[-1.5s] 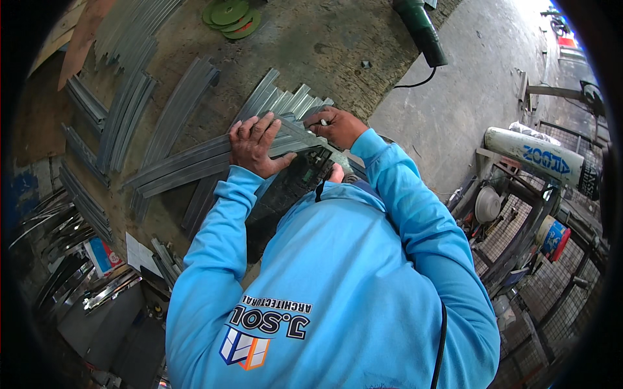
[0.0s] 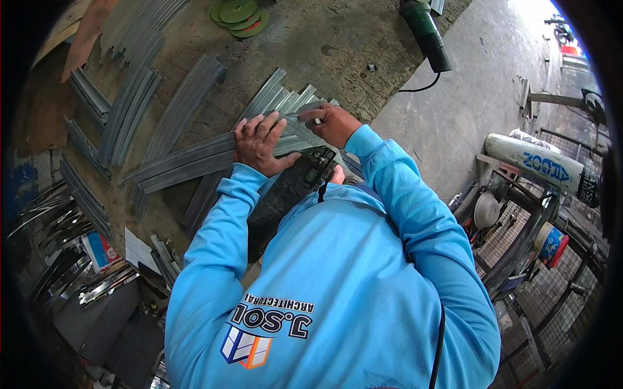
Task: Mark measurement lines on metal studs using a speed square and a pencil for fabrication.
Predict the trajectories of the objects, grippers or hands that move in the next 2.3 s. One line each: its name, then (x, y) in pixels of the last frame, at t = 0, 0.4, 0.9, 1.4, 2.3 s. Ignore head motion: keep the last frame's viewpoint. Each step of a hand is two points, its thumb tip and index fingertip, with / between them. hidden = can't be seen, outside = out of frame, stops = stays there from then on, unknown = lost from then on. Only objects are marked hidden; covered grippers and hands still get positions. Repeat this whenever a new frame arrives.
metal try square: (332, 148) (333, 148) (334, 149) (333, 150) (322, 140)
dark marker pen with white end: (312, 121) (314, 120) (313, 121) (392, 136) (304, 94)
left hand: (293, 154)/(283, 121) (293, 154)/(283, 121) (294, 154)/(284, 122) (294, 153)/(283, 122) (306, 151)/(287, 120)
right hand: (312, 129)/(301, 120) (312, 129)/(302, 119) (312, 128)/(301, 119) (378, 124)/(376, 129) (292, 106)/(295, 102)

